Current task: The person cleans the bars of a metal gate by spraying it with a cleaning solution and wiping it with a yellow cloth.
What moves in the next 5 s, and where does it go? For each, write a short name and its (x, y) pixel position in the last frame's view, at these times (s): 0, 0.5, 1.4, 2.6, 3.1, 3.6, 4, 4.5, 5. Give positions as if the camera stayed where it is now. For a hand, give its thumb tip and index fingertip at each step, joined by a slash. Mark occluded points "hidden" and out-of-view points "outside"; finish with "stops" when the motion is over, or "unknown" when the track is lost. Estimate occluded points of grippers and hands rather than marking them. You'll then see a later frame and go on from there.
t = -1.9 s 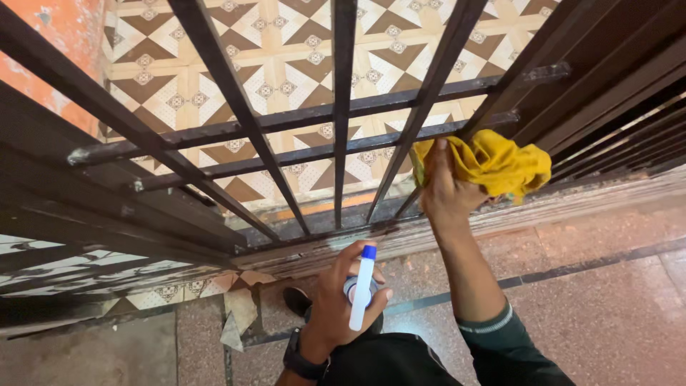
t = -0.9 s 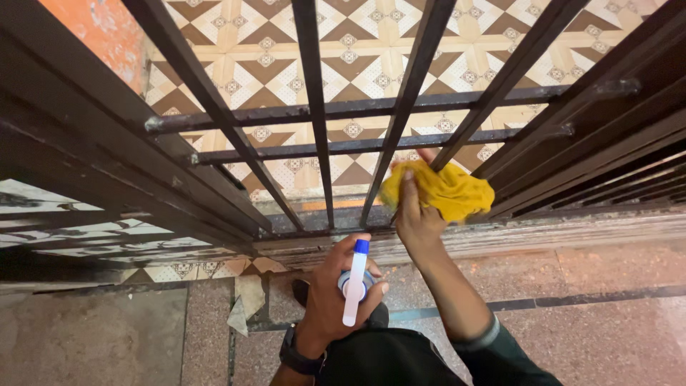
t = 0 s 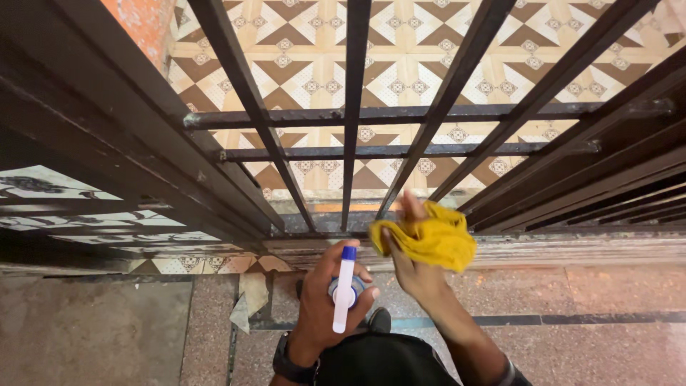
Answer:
yellow cloth: (431, 238) (396, 223) (401, 217) (394, 284) (375, 271) (344, 232) (345, 231) (347, 225) (352, 233)
spray bottle with blue nozzle: (344, 291) (343, 294) (340, 293) (322, 293) (315, 290) (299, 273) (271, 251) (259, 253) (264, 258)
left hand: (372, 289)/(354, 241) (370, 293)/(353, 246) (368, 294)/(350, 246) (350, 289)/(330, 242) (345, 283)/(321, 237) (329, 274)/(311, 222) (298, 261)/(296, 205) (286, 267)/(289, 213) (288, 271)/(292, 217)
right hand: (386, 234)/(400, 204) (362, 210)/(365, 197) (367, 206)/(373, 198) (367, 293)/(367, 278) (378, 284)/(385, 246) (334, 249)/(343, 237) (343, 248)/(348, 224) (340, 233)/(352, 215) (340, 244)/(354, 215)

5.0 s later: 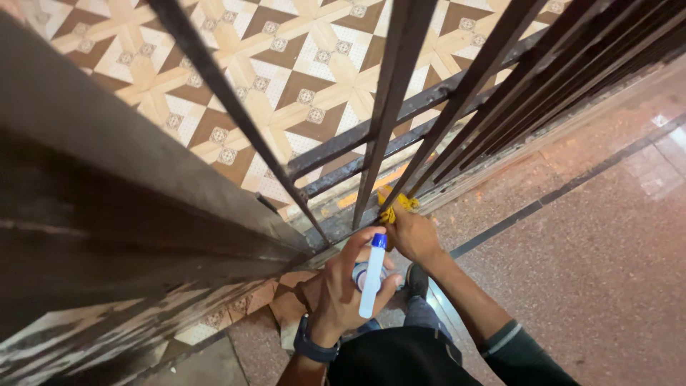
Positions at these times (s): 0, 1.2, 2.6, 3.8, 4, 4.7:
yellow cloth: (394, 209) (374, 224) (372, 286) (352, 220) (355, 234) (393, 254)
spray bottle with blue nozzle: (371, 277) (347, 292) (324, 301) (322, 305) (323, 300) (332, 296)
left hand: (397, 276)/(376, 225) (378, 285)/(353, 239) (354, 291)/(326, 249) (351, 295)/(318, 253) (354, 292)/(325, 248) (358, 289)/(329, 247)
right hand: (389, 224)/(388, 193) (373, 238)/(378, 204) (368, 272)/(367, 257) (337, 251)/(340, 229) (353, 273)/(343, 241) (390, 267)/(392, 236)

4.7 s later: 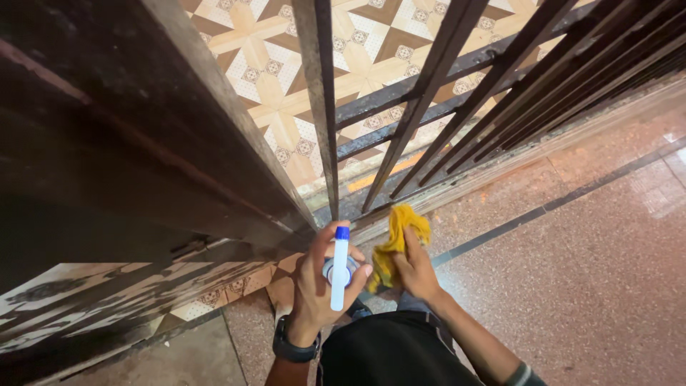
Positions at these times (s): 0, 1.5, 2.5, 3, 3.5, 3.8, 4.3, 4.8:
yellow cloth: (399, 240) (401, 203) (387, 206) (417, 195) (419, 226) (409, 200) (423, 218) (379, 208)
spray bottle with blue nozzle: (341, 270) (393, 274) (395, 295) (386, 297) (384, 319) (392, 311) (387, 316) (390, 322)
left hand: (367, 266)/(342, 222) (420, 267)/(394, 223) (417, 282)/(383, 242) (410, 283)/(377, 244) (407, 303)/(373, 267) (414, 297)/(381, 259) (412, 300)/(377, 262) (417, 307)/(380, 269)
right hand: (395, 253)/(399, 223) (400, 210)/(386, 195) (376, 222)/(377, 192) (410, 202)/(422, 170) (415, 229)/(420, 206) (404, 197)/(401, 174) (427, 226)/(423, 204) (369, 221)/(360, 200)

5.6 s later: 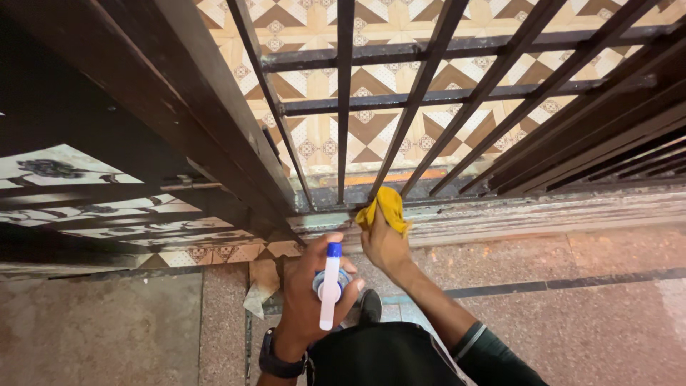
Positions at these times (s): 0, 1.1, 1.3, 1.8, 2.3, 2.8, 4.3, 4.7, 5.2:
yellow cloth: (386, 209) (376, 211) (369, 211) (371, 200) (360, 256) (368, 205) (368, 213) (342, 214) (341, 204)
spray bottle with blue nozzle: (332, 286) (318, 285) (319, 286) (322, 289) (322, 285) (326, 291) (309, 287) stops
left hand: (359, 281)/(338, 234) (347, 281)/(327, 234) (347, 281)/(323, 234) (350, 282)/(328, 236) (350, 282)/(330, 234) (354, 284)/(332, 237) (338, 280)/(312, 234) stops
right hand: (364, 229)/(379, 198) (360, 229)/(361, 210) (356, 223)/(360, 204) (346, 218)/(372, 181) (362, 254)/(365, 230) (346, 224)/(364, 193) (354, 249)/(371, 208) (339, 243)/(345, 204) (320, 237)/(333, 195)

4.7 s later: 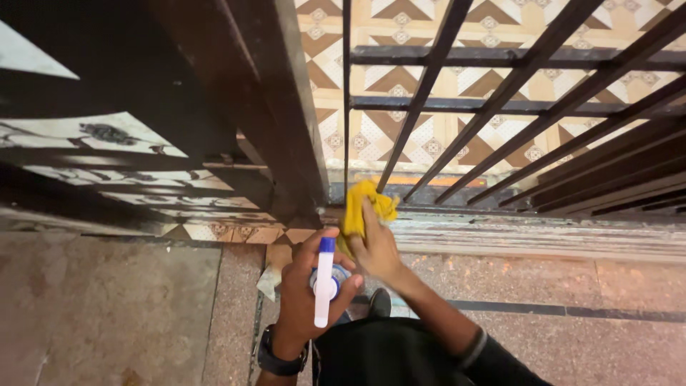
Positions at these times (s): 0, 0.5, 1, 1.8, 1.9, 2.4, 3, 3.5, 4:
yellow cloth: (364, 210) (364, 200) (389, 241) (386, 197) (387, 198) (442, 215) (447, 211) (377, 224) (390, 225)
spray bottle with blue nozzle: (326, 282) (329, 280) (331, 278) (353, 277) (354, 276) (360, 272) (351, 281) (331, 282) (334, 275)
left hand: (357, 278)/(333, 229) (357, 277)/(334, 228) (358, 276)/(337, 229) (379, 276)/(363, 228) (378, 276)/(363, 227) (387, 270)/(372, 220) (379, 281)/(360, 232) (362, 278)/(341, 232) (363, 273)/(344, 223)
right hand: (359, 238)/(368, 200) (341, 231)/(356, 190) (387, 247)/(391, 220) (370, 207)/(375, 192) (374, 211)/(382, 194) (437, 218)/(444, 202) (421, 222)/(433, 204) (366, 231)/(369, 202) (375, 227)/(384, 218)

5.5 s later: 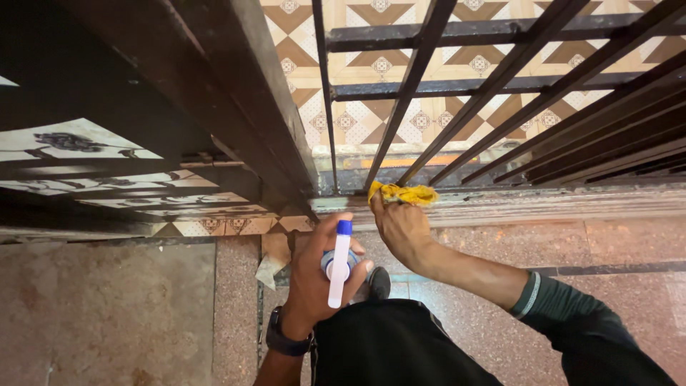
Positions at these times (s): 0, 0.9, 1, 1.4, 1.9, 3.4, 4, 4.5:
yellow cloth: (400, 194) (400, 191) (402, 188) (396, 198) (366, 193) (360, 195) (427, 157) (479, 159)
spray bottle with blue nozzle: (340, 264) (341, 261) (343, 262) (334, 265) (324, 265) (341, 266) (361, 269) (358, 269)
left hand: (367, 264)/(346, 214) (368, 258)/(349, 209) (371, 260)/(350, 211) (362, 261)/(340, 214) (354, 260)/(329, 212) (371, 262)/(351, 216) (390, 268)/(373, 220) (387, 267)/(370, 219)
right hand: (388, 216)/(381, 191) (392, 216)/(382, 193) (394, 214)/(383, 188) (394, 223)/(383, 210) (353, 224)/(356, 189) (351, 220)/(350, 184) (398, 172)/(417, 151) (458, 185)/(497, 156)

